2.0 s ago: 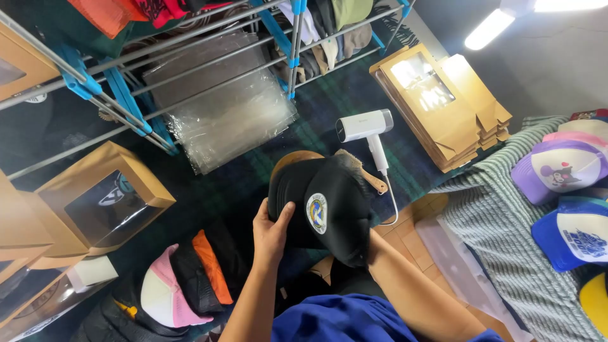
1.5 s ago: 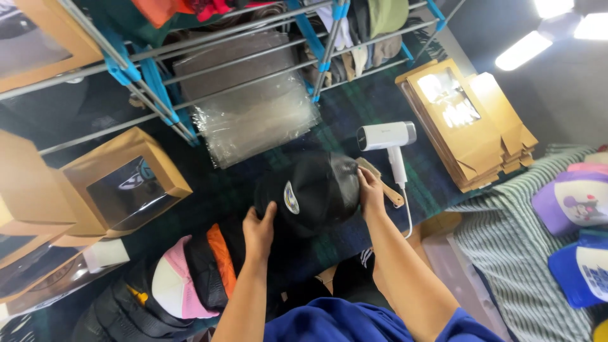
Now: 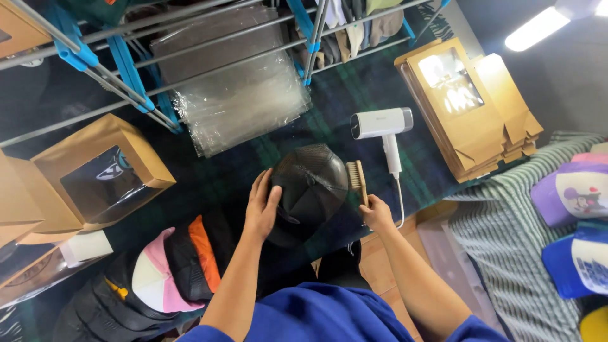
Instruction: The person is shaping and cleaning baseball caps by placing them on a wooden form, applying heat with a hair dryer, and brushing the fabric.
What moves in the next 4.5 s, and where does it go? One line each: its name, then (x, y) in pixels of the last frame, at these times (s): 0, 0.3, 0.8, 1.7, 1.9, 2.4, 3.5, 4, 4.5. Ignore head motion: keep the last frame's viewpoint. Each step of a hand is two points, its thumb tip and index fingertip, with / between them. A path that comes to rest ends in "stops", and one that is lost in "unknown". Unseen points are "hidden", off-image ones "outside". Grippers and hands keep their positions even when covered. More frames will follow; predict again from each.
wooden brush: (359, 184) (344, 190) (315, 165) (287, 141) (270, 175) (356, 162) (361, 186) (359, 211) (350, 242)
left hand: (277, 187)/(271, 169) (270, 208)/(254, 188) (269, 209)/(254, 200) (264, 211)/(255, 208) (265, 210)/(256, 207) (267, 210)/(254, 203) (269, 213)/(252, 201) (285, 220)/(268, 210) (309, 225)/(296, 222)
right hand: (359, 206)/(362, 201) (354, 214)/(355, 194) (336, 180)/(344, 193) (298, 137)/(294, 131) (278, 157)/(274, 155) (373, 185)/(367, 170) (365, 209)/(366, 196) (364, 236)/(367, 218) (360, 270)/(362, 250)

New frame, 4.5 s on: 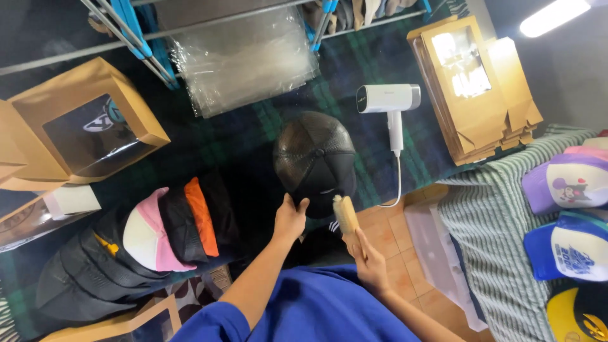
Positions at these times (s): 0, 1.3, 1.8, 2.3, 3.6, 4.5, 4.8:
wooden brush: (347, 219) (407, 202) (362, 177) (328, 189) (359, 198) (354, 135) (359, 151)
left hand: (308, 199)/(294, 195) (293, 199)/(308, 209) (315, 211)/(311, 212) (312, 214)/(308, 214) (304, 213)/(302, 211) (306, 211)/(303, 212) (305, 207)/(301, 208)
right hand: (355, 246)/(358, 227) (410, 234)/(416, 217) (355, 205)/(362, 188) (336, 223)/(337, 206) (369, 228)/(364, 219) (360, 161)/(360, 147) (363, 167)/(362, 164)

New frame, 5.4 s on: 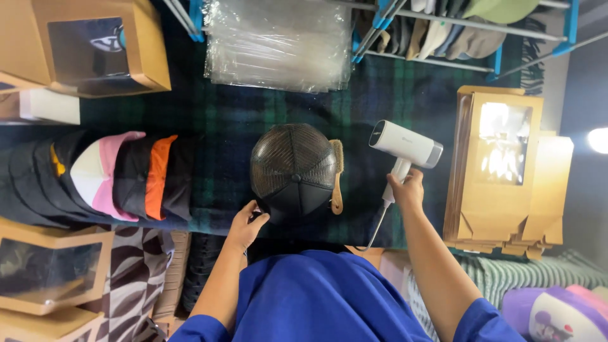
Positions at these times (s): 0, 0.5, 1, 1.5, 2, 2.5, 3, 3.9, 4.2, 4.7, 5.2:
white hair dryer: (406, 150) (377, 159) (371, 146) (250, 110) (215, 127) (362, 116) (367, 204) (346, 234) (352, 224) (312, 256) (253, 255)
left hand: (269, 216)/(266, 207) (267, 216)/(267, 207) (268, 213)/(267, 212) (274, 209)/(271, 212) (276, 209)/(272, 210) (272, 210)/(270, 210) (272, 209)/(269, 212) (267, 215)/(260, 220) (266, 216)/(260, 220) (268, 217)/(266, 222) (265, 202)/(262, 210)
right hand: (388, 176)/(411, 171) (368, 194)/(373, 183) (368, 191)/(372, 179) (285, 157)/(290, 119) (265, 149)/(255, 121) (370, 162)/(372, 149) (353, 237)/(358, 226) (321, 262)/(329, 251) (323, 247)/(332, 242) (297, 277)/(303, 273) (258, 279)/(266, 259)

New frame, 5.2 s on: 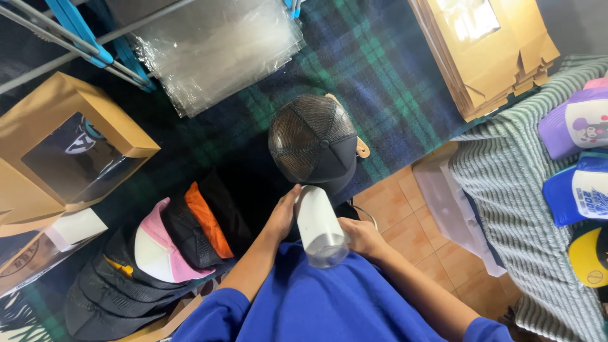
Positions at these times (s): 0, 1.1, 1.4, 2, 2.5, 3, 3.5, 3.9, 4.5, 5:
white hair dryer: (322, 228) (391, 130) (380, 93) (347, 40) (286, 108) (249, 113) (269, 94) (246, 95) (242, 117) (218, 149)
left hand: (305, 177)/(303, 190) (296, 172)/(302, 179) (290, 178)/(297, 184) (292, 178)/(299, 182) (290, 167)/(261, 135) (268, 148)/(242, 129) (277, 137)/(261, 120) (262, 129)/(257, 127) (262, 153)/(251, 151) (238, 179)/(230, 176)
right hand: (338, 245)/(333, 226) (382, 157)/(385, 156) (385, 123)/(388, 120) (363, 75)/(373, 75) (298, 146)/(283, 137) (311, 118)/(308, 90) (317, 114)/(314, 90) (319, 106)/(317, 87) stops

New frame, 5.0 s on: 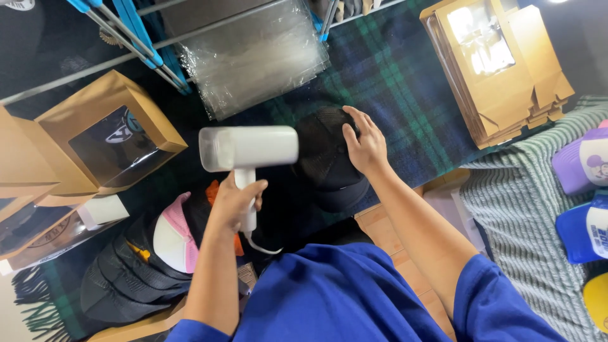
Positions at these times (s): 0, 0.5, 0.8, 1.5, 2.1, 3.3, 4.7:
white hair dryer: (249, 154) (259, 183) (266, 193) (284, 190) (359, 162) (408, 146) (392, 116)
left hand: (264, 183)/(257, 180) (278, 207)/(270, 208) (289, 213)/(281, 223) (304, 213)/(298, 228) (357, 192)/(363, 213) (328, 214)/(286, 199) (335, 214)/(280, 198)
right hand: (345, 127)/(343, 108) (350, 134)/(350, 113) (355, 137)/(353, 116) (356, 139)/(354, 117) (376, 170)/(372, 142) (403, 162)/(411, 162) (398, 121)/(394, 134)

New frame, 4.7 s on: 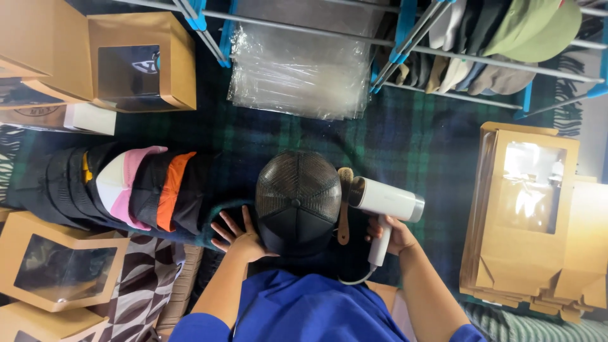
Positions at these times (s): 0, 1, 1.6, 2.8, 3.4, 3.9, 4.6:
white hair dryer: (386, 206) (389, 205) (392, 207) (391, 215) (397, 187) (387, 160) (385, 169)
left hand: (278, 258)/(242, 209) (285, 253)/(246, 208) (284, 256)/(245, 207) (284, 272)/(243, 234) (280, 144)/(280, 140) (283, 163)/(284, 163) (278, 160)/(290, 161)
right hand: (387, 215)/(378, 224) (394, 218)/(376, 220) (392, 225)/(378, 220) (395, 219)/(369, 215) (400, 194)/(402, 202) (386, 168)/(383, 173) (378, 174)/(384, 189)

